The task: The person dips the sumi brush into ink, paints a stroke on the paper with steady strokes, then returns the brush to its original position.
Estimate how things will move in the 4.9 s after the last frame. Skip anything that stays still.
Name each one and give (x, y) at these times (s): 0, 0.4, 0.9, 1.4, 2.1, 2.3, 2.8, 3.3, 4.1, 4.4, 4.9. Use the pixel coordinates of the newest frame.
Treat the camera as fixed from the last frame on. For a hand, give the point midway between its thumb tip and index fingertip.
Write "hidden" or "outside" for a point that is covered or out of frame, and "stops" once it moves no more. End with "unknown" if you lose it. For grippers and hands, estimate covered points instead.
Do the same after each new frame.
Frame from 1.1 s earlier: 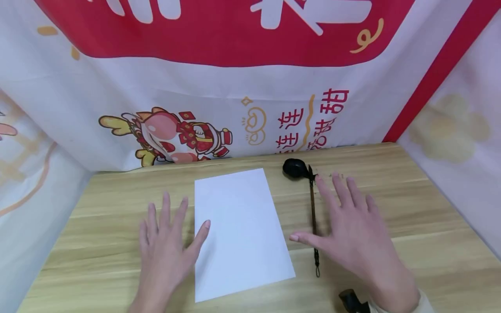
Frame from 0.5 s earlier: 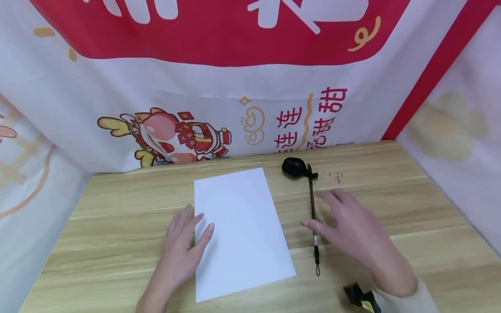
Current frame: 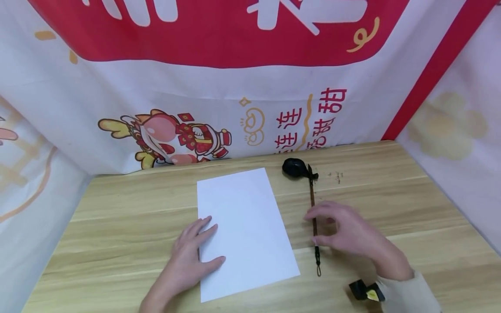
brown sumi brush with black tip: (314, 217) (314, 216) (311, 216) (310, 214) (316, 208) (315, 205) (316, 196) (314, 160) (311, 136) stops
right hand: (303, 229) (304, 231) (306, 230) (306, 230) (313, 217) (314, 216) (315, 199) (312, 156) (307, 126) stops

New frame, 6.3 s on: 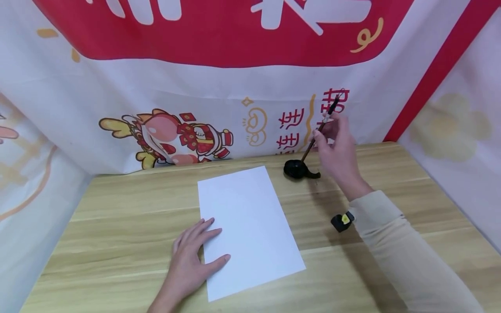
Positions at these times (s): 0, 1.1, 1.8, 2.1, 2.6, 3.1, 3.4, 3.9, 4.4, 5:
brown sumi brush with black tip: (318, 133) (319, 133) (317, 131) (316, 134) (318, 134) (316, 134) (315, 135) (308, 135) stops
right hand: (314, 124) (316, 121) (314, 121) (313, 123) (315, 123) (314, 124) (313, 125) (304, 129) (300, 126) (303, 122)

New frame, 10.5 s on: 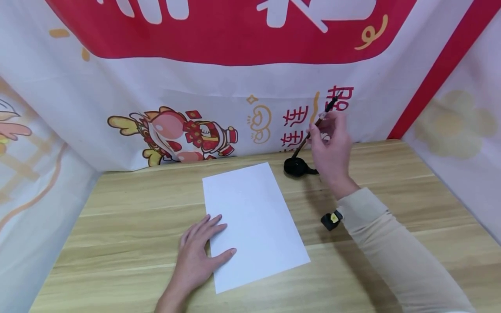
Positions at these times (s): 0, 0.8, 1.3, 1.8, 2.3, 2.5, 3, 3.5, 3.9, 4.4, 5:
brown sumi brush with black tip: (311, 132) (306, 132) (308, 132) (312, 134) (316, 137) (319, 137) (325, 136) (308, 151) (293, 173) (280, 176) (278, 176)
right hand: (311, 121) (304, 124) (307, 124) (309, 126) (313, 129) (315, 128) (325, 125) (311, 141) (300, 165) (284, 168) (278, 169)

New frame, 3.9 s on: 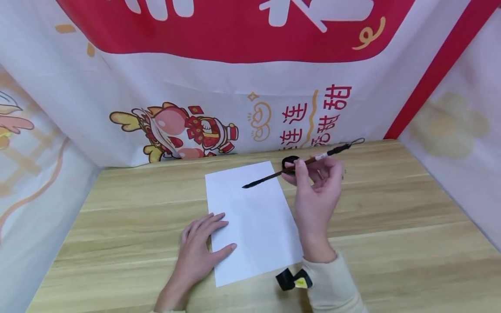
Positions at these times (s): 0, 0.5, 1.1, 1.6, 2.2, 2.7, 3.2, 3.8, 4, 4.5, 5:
brown sumi brush with black tip: (294, 167) (282, 171) (279, 170) (286, 169) (279, 171) (266, 176) (254, 180) (249, 184) stops
right hand: (301, 159) (285, 162) (279, 164) (288, 161) (281, 164) (267, 169) (257, 174) (249, 178) (247, 179) stops

